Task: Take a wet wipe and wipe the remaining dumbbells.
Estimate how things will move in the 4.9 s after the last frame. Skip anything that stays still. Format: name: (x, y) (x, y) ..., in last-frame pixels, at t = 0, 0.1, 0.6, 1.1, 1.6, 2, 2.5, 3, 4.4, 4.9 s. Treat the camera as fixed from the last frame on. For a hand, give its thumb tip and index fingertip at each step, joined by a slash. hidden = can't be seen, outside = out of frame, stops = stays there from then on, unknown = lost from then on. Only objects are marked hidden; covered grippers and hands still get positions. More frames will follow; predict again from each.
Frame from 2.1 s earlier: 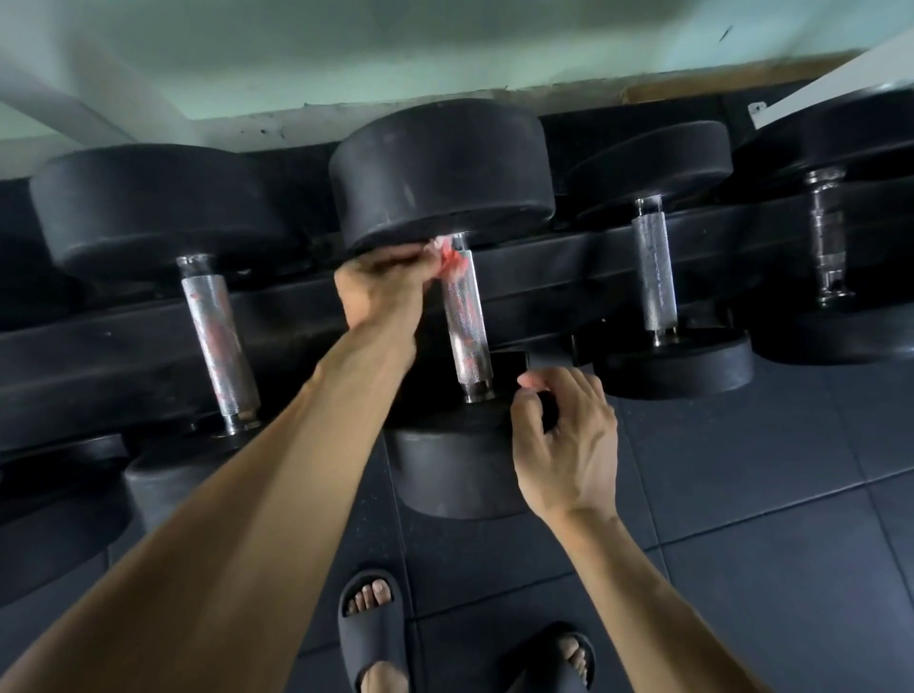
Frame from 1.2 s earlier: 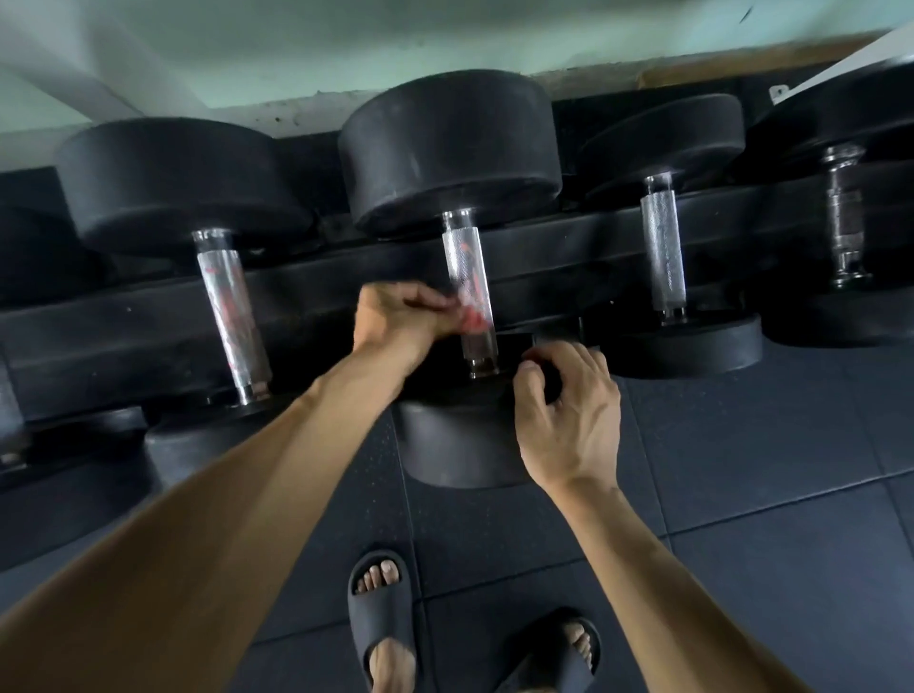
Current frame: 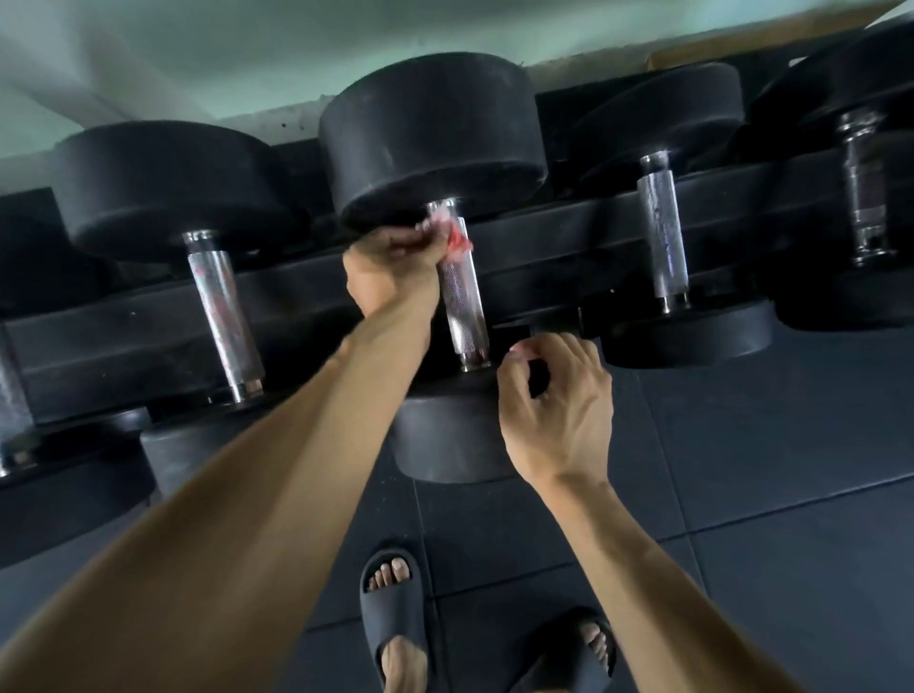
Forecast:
red-stained crumpled wet wipe: (450, 236) (465, 287) (471, 267) (470, 282) (453, 217) (457, 216) (470, 316) (478, 341) (804, 283) hidden
left hand: (448, 218)/(430, 231) (466, 270)/(445, 278) (473, 242)/(448, 253) (441, 292)/(463, 276) (432, 348)/(451, 358) (426, 356)/(442, 381) (424, 358)/(440, 379) (422, 360)/(429, 382) (759, 383)/(720, 375) outside
right hand: (521, 353)/(508, 366) (521, 352)/(509, 368) (520, 355)/(507, 368) (456, 287)/(462, 265) (449, 201)/(463, 233) (453, 202)/(452, 222) (460, 308)/(476, 318) (484, 329)/(496, 329) (819, 262)/(815, 264) unknown

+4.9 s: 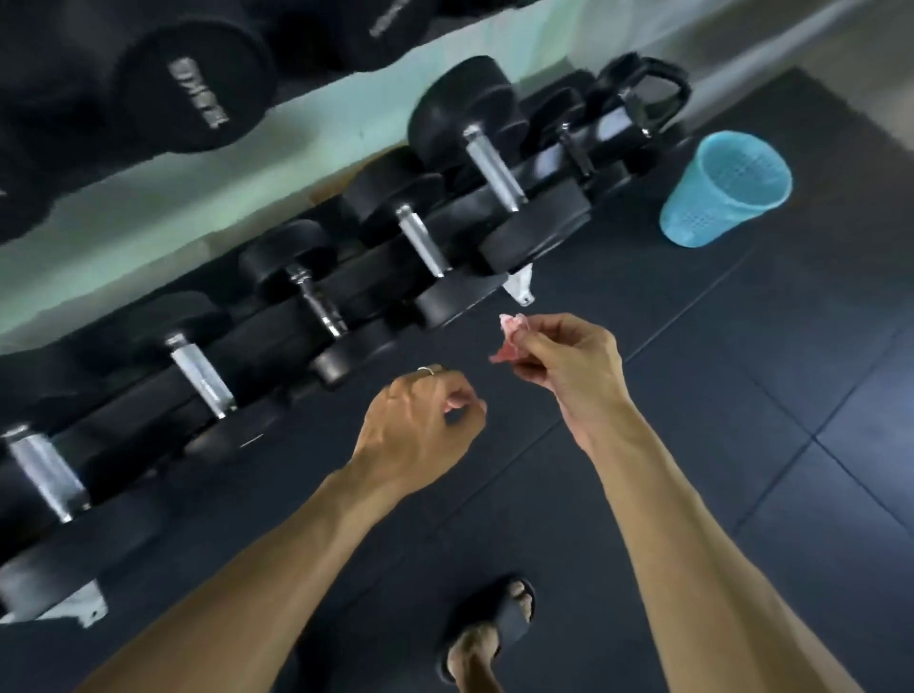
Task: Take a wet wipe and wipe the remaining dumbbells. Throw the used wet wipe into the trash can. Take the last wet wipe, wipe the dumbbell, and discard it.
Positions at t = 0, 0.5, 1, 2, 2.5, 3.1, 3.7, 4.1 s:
red-stained crumpled wet wipe: (508, 339) (825, 258) (877, 131) (849, 125) hidden hidden hidden hidden
left hand: (477, 401)/(475, 409) (784, 291)/(765, 295) (845, 166)/(831, 167) (823, 218)/(807, 216) outside outside outside outside
right hand: (510, 321)/(513, 333) (828, 254)/(827, 257) (875, 120)/(875, 133) (862, 207)/(865, 205) outside outside outside outside

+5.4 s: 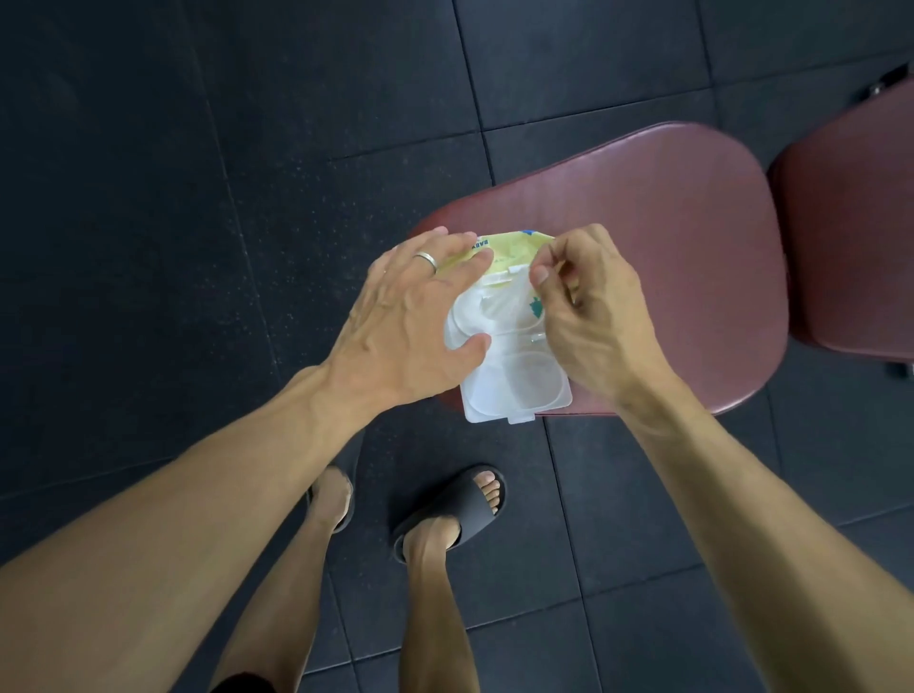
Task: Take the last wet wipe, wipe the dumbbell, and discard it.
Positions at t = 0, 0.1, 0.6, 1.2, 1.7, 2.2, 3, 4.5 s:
white wet wipe: (510, 293) (518, 283) (532, 261) (541, 185) (385, 193) outside outside outside
left hand: (483, 340)/(476, 258) (481, 340)/(476, 256) (485, 336)/(485, 245) (556, 213)/(537, 207) (369, 175)/(340, 135) outside outside outside
right hand: (544, 263)/(538, 272) (563, 245)/(553, 249) (565, 201)/(564, 220) (557, 104)/(551, 113) (431, 175)/(448, 177) (63, 430)/outside outside outside

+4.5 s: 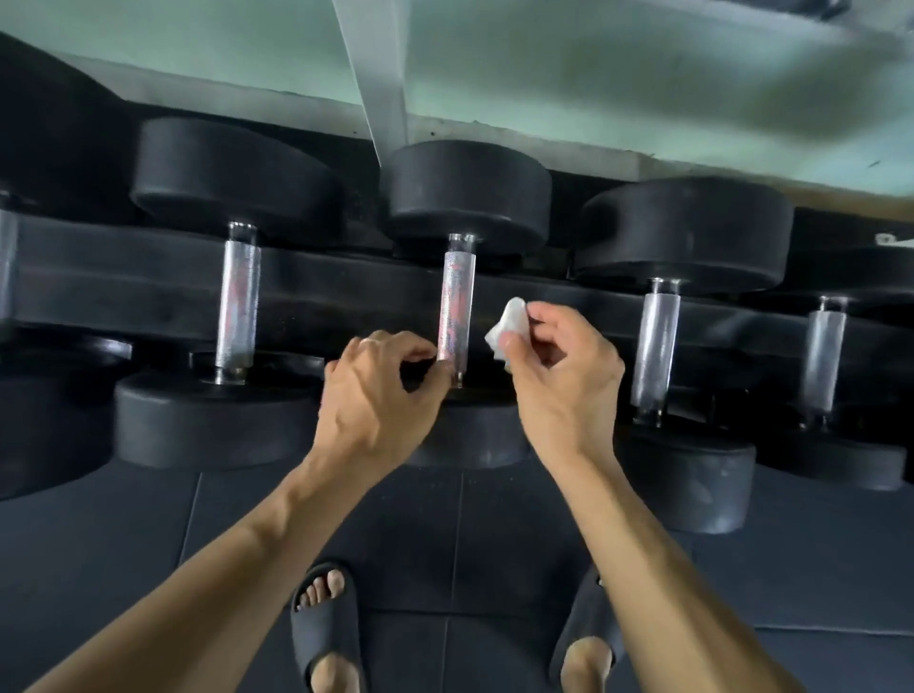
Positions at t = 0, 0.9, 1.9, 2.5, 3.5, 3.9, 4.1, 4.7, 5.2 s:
white wet wipe: (508, 329) (474, 273) (468, 363) (474, 289) (452, 308) (467, 316) (463, 277) (457, 339) (443, 282)
left hand: (446, 359)/(445, 362) (445, 359)/(435, 351) (423, 364)/(424, 376) (414, 365)/(423, 375) (416, 364)/(430, 375) stops
right hand: (512, 324)/(515, 317) (478, 262)/(471, 256) (463, 351)/(470, 359) (467, 299)/(465, 283) (469, 321)/(455, 301) (491, 327)/(454, 304) (509, 277)/(469, 263) (495, 301)/(456, 322) (509, 256)/(454, 275)

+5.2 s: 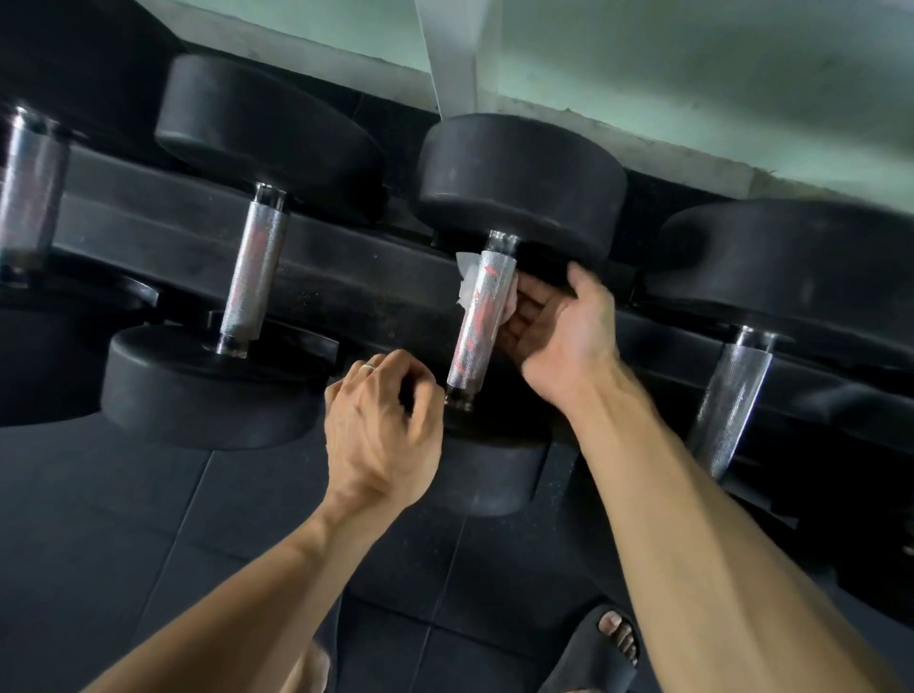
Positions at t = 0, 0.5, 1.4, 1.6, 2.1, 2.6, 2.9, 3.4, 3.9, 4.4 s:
white wet wipe: (478, 284) (445, 335) (501, 375) (490, 384) (445, 359) (464, 277) (471, 263) (453, 322) (453, 340) (465, 310)
left hand: (418, 377)/(437, 392) (419, 375)/(436, 391) (419, 374)/(439, 389) (440, 375)/(461, 378) (437, 359)/(421, 356) (464, 287)/(468, 285) (479, 263)/(483, 260) (464, 327)/(460, 319) (456, 339)/(463, 332) (467, 327)/(495, 305)
right hand: (561, 266)/(493, 278) (517, 296)/(461, 321) (509, 380)/(498, 365) (515, 362)/(495, 373) (589, 350)/(511, 371) (543, 385)/(502, 379) (498, 404)/(508, 381) (490, 400)/(509, 386) (491, 409)/(503, 402) (494, 411)/(494, 412)

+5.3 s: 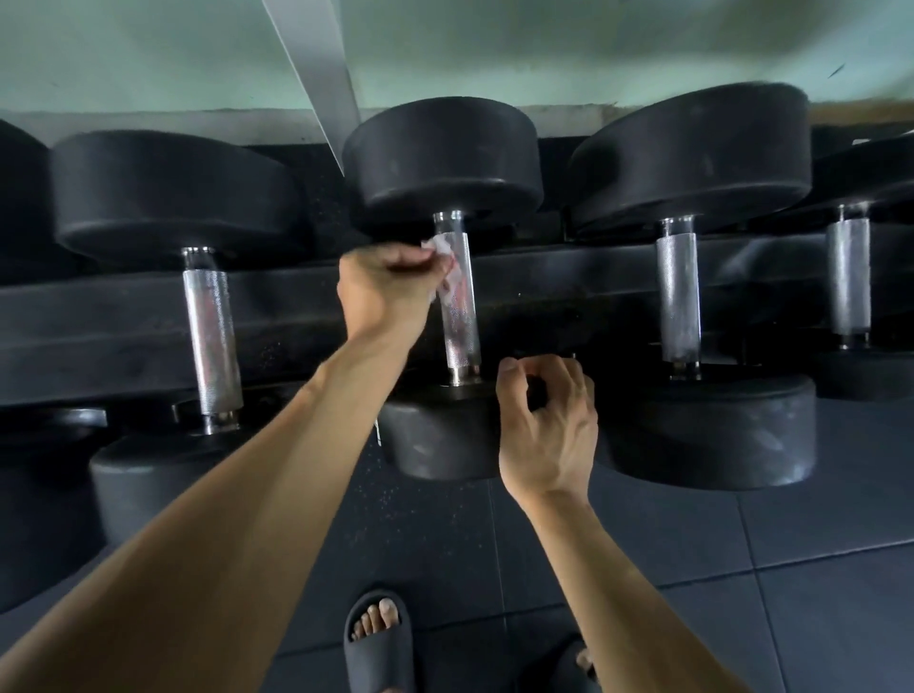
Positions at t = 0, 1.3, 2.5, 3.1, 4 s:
white wet wipe: (443, 263) (445, 279) (459, 244) (474, 276) (483, 302)
left hand: (453, 258)/(443, 253) (459, 269)/(440, 272) (468, 242)/(466, 227) (471, 288)/(478, 266) (477, 316)/(488, 309)
right hand: (513, 364)/(503, 377) (515, 363)/(503, 379) (526, 377)/(506, 367) (532, 381)/(510, 364) (522, 401)/(556, 348)

